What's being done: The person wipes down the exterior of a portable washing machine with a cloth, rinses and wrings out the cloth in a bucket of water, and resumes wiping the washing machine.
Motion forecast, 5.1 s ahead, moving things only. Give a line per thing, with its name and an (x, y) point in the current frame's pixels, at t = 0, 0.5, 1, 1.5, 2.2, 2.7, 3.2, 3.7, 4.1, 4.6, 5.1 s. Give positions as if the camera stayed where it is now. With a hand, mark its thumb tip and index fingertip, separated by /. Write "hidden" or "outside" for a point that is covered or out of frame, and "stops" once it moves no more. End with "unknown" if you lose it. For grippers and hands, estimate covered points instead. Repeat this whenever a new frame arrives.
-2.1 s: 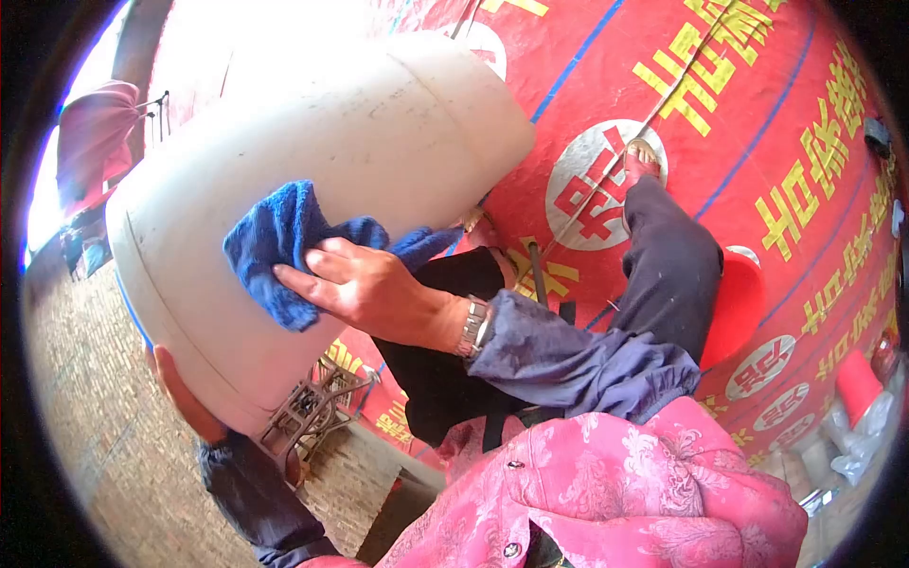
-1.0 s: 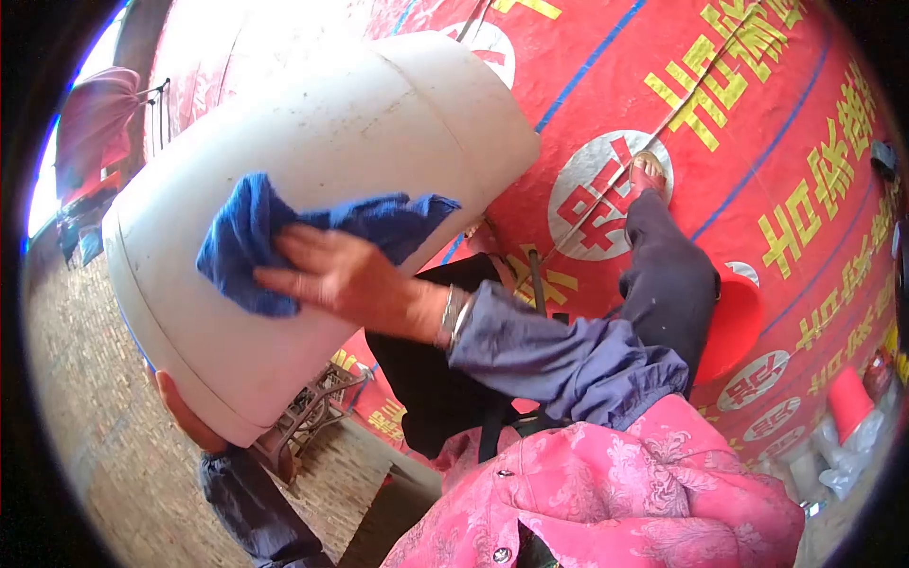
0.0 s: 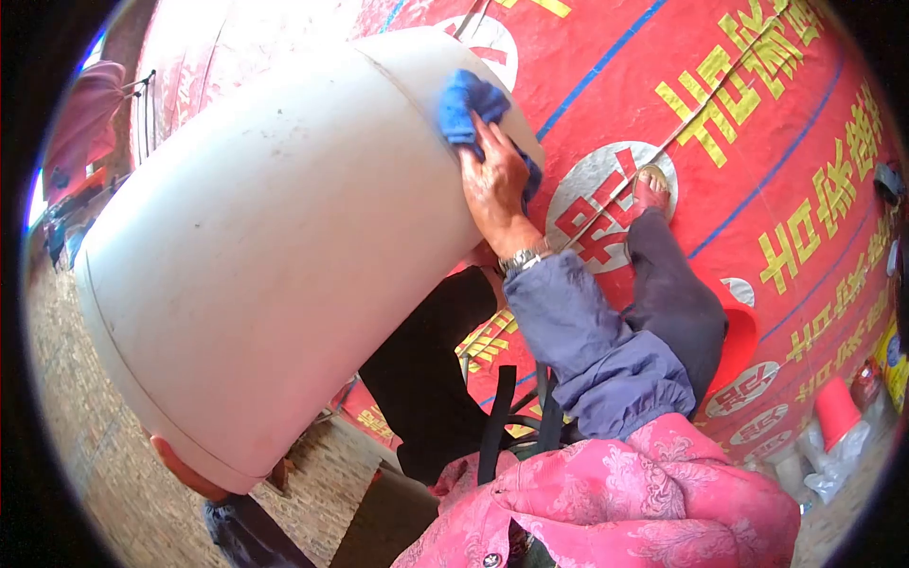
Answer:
white portable washing machine with blue lid: (284, 234) (285, 247) (283, 256) (279, 263) (276, 266) (258, 284) (273, 330) (231, 336) (231, 342) (221, 348) (232, 349)
blue cloth: (472, 109) (473, 43) (533, 185) (516, 166) (482, 160) (444, 83) (512, 283) (403, 134) (308, 302) (284, 130) (309, 354)
right hand: (461, 143)/(472, 114) (473, 54)/(485, 55) (519, 204)/(524, 187) (504, 185)/(512, 178) (473, 181)/(477, 175) (451, 103)/(455, 97) (514, 287)/(512, 274) (406, 170)/(408, 156) (352, 354)/(308, 328) (291, 164)/(300, 150) (339, 401)/(308, 376)

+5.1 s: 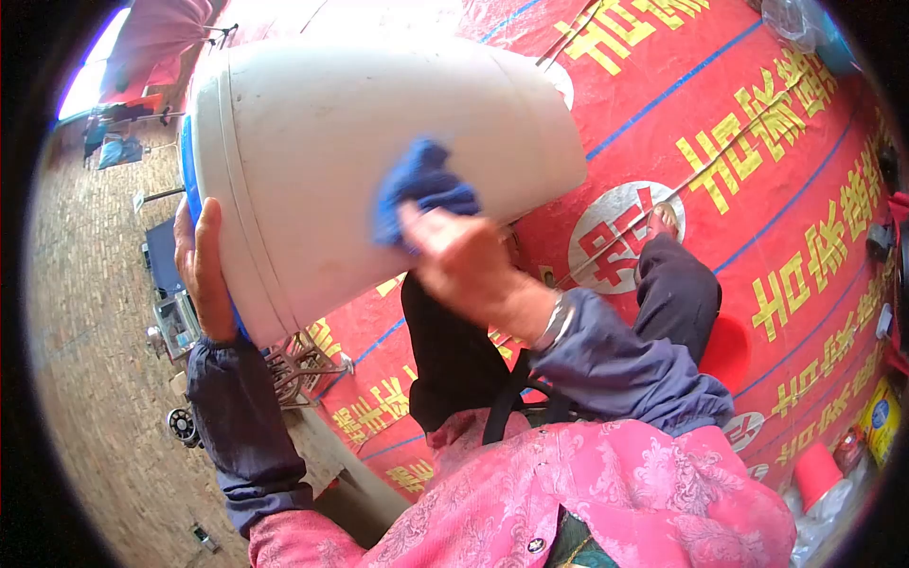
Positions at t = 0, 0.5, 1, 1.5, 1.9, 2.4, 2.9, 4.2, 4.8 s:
white portable washing machine with blue lid: (355, 163) (346, 170) (356, 180) (348, 191) (346, 179) (339, 170) (295, 186) (331, 154) (337, 156)
blue cloth: (422, 189) (525, 134) (310, 255) (424, 224) (377, 110) (341, 235) (220, 86) (275, 227) (466, 57)
left hand: (207, 202)/(217, 186) (204, 203)/(212, 189) (212, 198)/(204, 191) (212, 201)/(201, 187) (217, 190)/(201, 180) (208, 196)/(205, 184) (203, 205)/(194, 197) (206, 194)/(203, 181) (201, 202)/(205, 185)
right hand: (422, 246)/(410, 209) (516, 137)/(525, 137) (326, 323)/(298, 286) (429, 263)/(428, 243) (366, 142)/(379, 128) (348, 306)/(334, 260) (226, 90)/(239, 80) (301, 246)/(269, 202) (473, 47)/(482, 50)

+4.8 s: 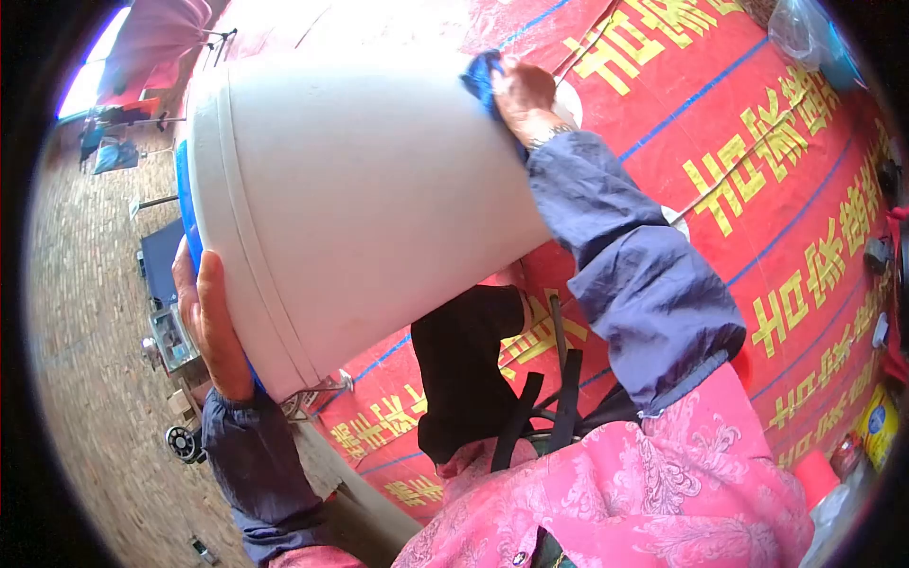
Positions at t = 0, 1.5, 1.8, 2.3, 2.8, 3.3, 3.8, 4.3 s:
white portable washing machine with blue lid: (355, 199) (376, 196) (369, 199) (372, 215) (371, 210) (381, 225) (420, 283) (456, 261)
blue cloth: (484, 81) (406, 234) (415, 142) (502, 219) (492, 164) (604, 240) (786, 345) (687, 396)
left hand: (205, 254)/(206, 226) (204, 255)/(213, 229) (204, 255)/(208, 232) (203, 266)/(217, 241) (202, 263)/(216, 242) (214, 235)/(212, 214) (251, 249)/(218, 202) (379, 115)/(250, 62)
right hand: (492, 71)/(501, 73) (411, 299)/(391, 265) (419, 201)/(414, 155) (492, 273)/(487, 237) (491, 199)/(493, 165) (663, 247)/(634, 225) (812, 364)/(805, 334) (707, 389)/(700, 389)

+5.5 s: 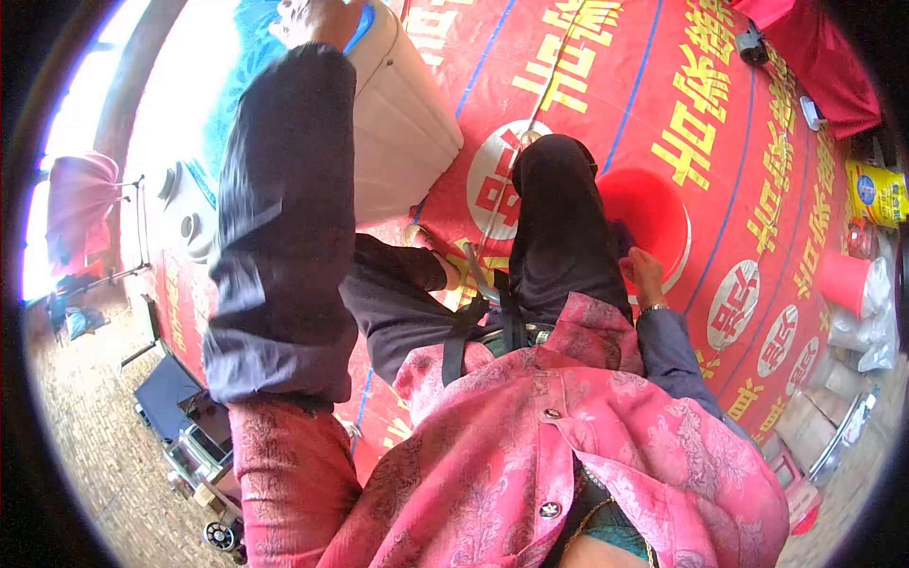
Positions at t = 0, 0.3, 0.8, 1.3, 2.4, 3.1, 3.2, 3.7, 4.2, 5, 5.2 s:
white portable washing machine with blue lid: (376, 128) (304, 142) (297, 168) (295, 166) (270, 160) (297, 129) (300, 130) (290, 133) stops
left hand: outside (212, 157)/(148, 186) (210, 223)/(199, 231) (193, 204)/(186, 200) (175, 231)/(174, 212) (176, 214)/(174, 216) (172, 216)/(170, 218) (172, 216)/(167, 220) (169, 228)/(164, 229) (210, 223)/(192, 246) (336, 206)/(307, 205)
right hand: (633, 249)/(626, 251) (623, 246)/(618, 248) (616, 236)/(613, 245) (612, 225)/(608, 231) (629, 256)/(627, 255) (640, 277)/(632, 280) (637, 278)/(629, 282) (628, 282)/(621, 289) (619, 289)/(620, 289) (624, 260)/(617, 263) (635, 246)/(627, 249)

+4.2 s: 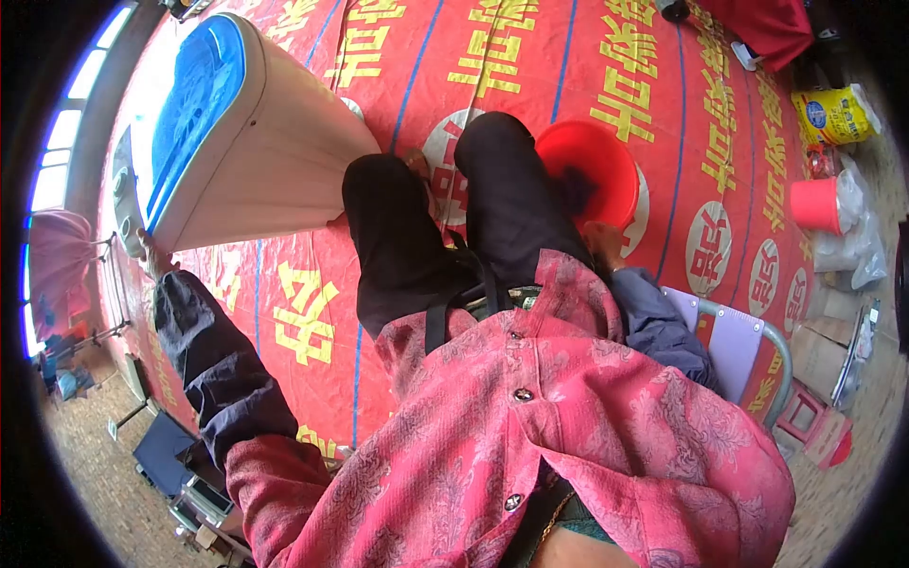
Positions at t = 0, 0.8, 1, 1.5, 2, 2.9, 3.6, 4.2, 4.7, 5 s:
red plastic bucket: (588, 177) (588, 177) (588, 177) (588, 177) (588, 177) (588, 173) (584, 166) (577, 139) (533, 69) (514, 75)
left hand: (141, 235)/(137, 242) (178, 229)/(163, 255) (288, 176)/(262, 184) (400, 163)/(377, 154) (404, 163)/(381, 154) (423, 123)/(405, 121) (456, 84)/(445, 83) (472, 82)/(465, 80) (484, 72)/(475, 69) (493, 66)/(485, 65)
right hand: (581, 235)/(583, 237) (576, 200)/(571, 207) (582, 180)/(575, 187) (596, 189)/(587, 195) (596, 187)/(587, 194) (599, 141)/(597, 153) (522, 143)/(537, 160) (561, 94)/(568, 108) (475, 77)/(485, 86) (480, 112)/(482, 102)

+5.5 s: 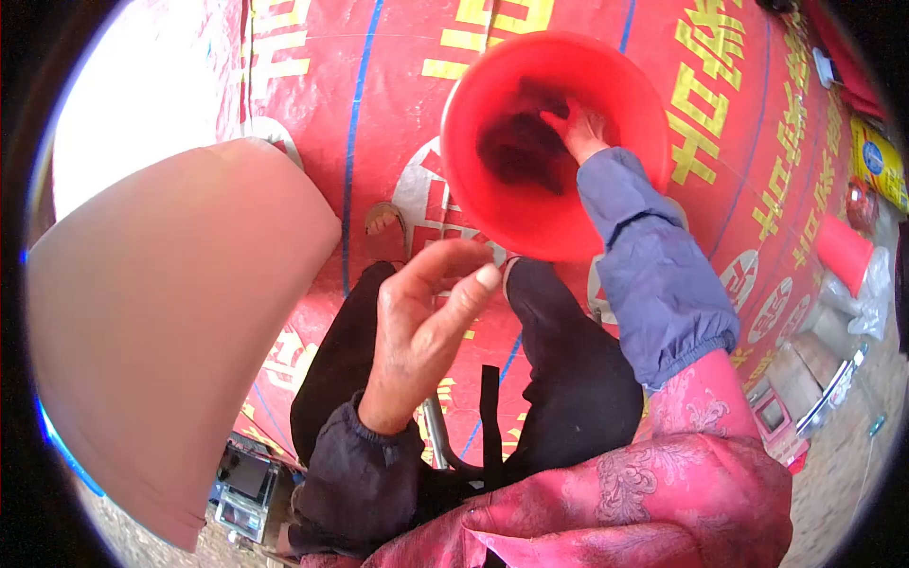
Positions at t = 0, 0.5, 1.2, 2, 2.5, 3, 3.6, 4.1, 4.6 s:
blue cloth: (525, 139) (548, 141) (539, 152) (519, 177) (532, 146) (508, 167) (518, 143) (517, 173) (532, 151)
left hand: (493, 273)/(494, 261) (509, 206)/(518, 208) (513, 149)/(509, 138) (484, 138)/(514, 152) (501, 138)/(509, 146) (484, 135)/(509, 139) (501, 147)/(508, 158) (502, 137)/(529, 140) (504, 150)/(504, 155)
right hand: (539, 114)/(557, 102) (556, 128)/(550, 130) (556, 129)/(563, 130) (531, 194)/(529, 188) (551, 128)/(551, 130) (524, 193)/(518, 174) (549, 123)/(549, 119) (520, 205)/(514, 171) (559, 126)/(567, 123)

